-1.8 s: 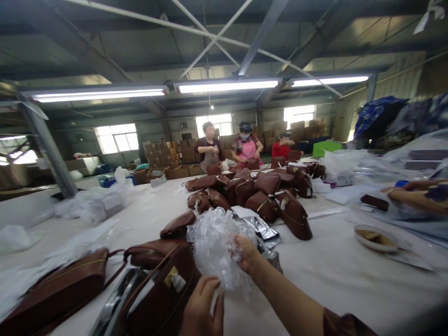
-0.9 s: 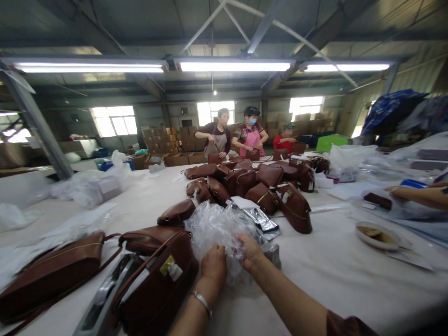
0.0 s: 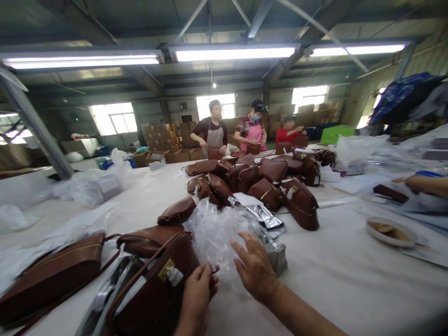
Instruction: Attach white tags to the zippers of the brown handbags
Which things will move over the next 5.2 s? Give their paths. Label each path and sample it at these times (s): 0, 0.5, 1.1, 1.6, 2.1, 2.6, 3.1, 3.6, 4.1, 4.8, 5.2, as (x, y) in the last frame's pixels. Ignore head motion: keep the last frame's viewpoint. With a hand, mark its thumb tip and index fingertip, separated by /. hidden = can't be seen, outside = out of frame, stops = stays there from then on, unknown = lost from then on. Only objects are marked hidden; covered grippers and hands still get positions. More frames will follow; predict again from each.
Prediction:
crumpled clear plastic bag: (218, 238) (212, 227) (208, 230) (212, 229) (213, 225) (222, 240) stops
grey tape dispenser: (272, 250) (272, 250) (261, 231) (260, 216) (248, 220) (254, 229) stops
brown handbag with gold clasp: (155, 287) (155, 287) (155, 287) (155, 287) (155, 287) (155, 287) (155, 287) (155, 287) (155, 287) (133, 323) (138, 318)
small white tag: hidden hidden hidden hidden hidden (231, 305) outside outside outside outside outside
left hand: (213, 263)/(214, 265) (225, 246)/(226, 248) (235, 252)/(238, 252) (242, 254)/(247, 258) (241, 260)/(250, 256) (232, 303)/(230, 311) outside outside outside outside outside
right hand: (239, 261)/(231, 244) (222, 256)/(222, 238) (266, 246)/(271, 233) (268, 221)/(272, 223) (253, 229)/(258, 220) (259, 267)/(256, 260) outside outside outside outside outside

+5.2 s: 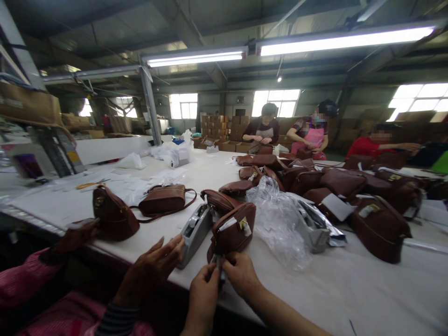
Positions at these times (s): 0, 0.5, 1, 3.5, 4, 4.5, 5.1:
small white tag: (220, 269) (218, 263) (219, 269) hidden (222, 259) (218, 260) (215, 262)
right hand: (223, 260)/(221, 270) (223, 258)/(220, 266) (224, 258)/(221, 268) (332, 234)/(335, 238) (305, 259)/(306, 265) (222, 270)/(224, 277) (222, 261)/(222, 267)

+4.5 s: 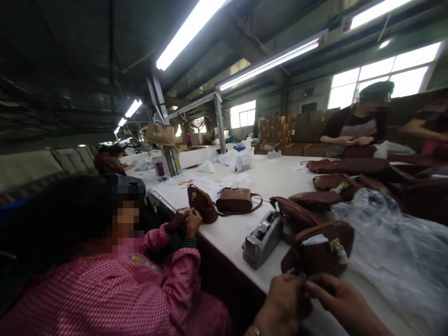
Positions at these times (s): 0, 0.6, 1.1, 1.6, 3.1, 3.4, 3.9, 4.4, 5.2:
small white tag: (299, 272) (295, 271) (295, 271) (295, 270) (298, 275) (297, 276) (302, 286) (301, 280) (288, 282)
left hand: (308, 275)/(305, 281) (306, 275)/(303, 276) (305, 272)/(303, 275) (305, 274)/(303, 278) (302, 272)/(300, 277) (307, 276)/(306, 283) (303, 273)/(300, 276) (302, 268)/(302, 276) (292, 290)/(289, 275)
right hand: (306, 284)/(307, 292) (305, 274)/(305, 281) (306, 273)/(306, 278) (306, 274)/(305, 278) (310, 282)/(305, 286) (304, 277)/(302, 281) (302, 279)/(301, 280) (308, 281)/(302, 280) (298, 269)/(300, 282)

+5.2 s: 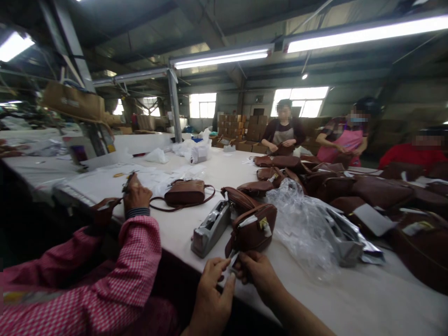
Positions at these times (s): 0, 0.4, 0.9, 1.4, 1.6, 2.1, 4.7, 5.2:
brown handbag with gold clasp: (253, 231) (254, 230) (255, 230) (257, 232) (253, 230) (253, 228) (255, 168) (255, 168)
brown handbag with gold clasp: (255, 189) (255, 189) (255, 189) (255, 189) (255, 189) (255, 189) (278, 176) (313, 171)
small white tag: (230, 266) (234, 262) (236, 262) (239, 264) (240, 262) (240, 256) hidden hidden
left hand: (233, 273)/(232, 259) (213, 271)/(210, 275) (241, 251)/(239, 263) (240, 259)/(241, 264) (238, 256)/(239, 262) (245, 252)/(241, 258) (269, 180)/(265, 179) (287, 165)/(286, 165)

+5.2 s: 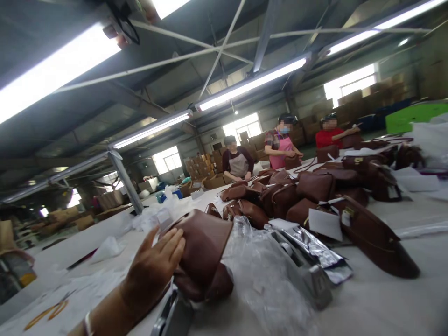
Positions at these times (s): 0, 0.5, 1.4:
brown handbag with gold clasp: (202, 247) outside outside
left hand: (178, 251)/(186, 244) outside outside

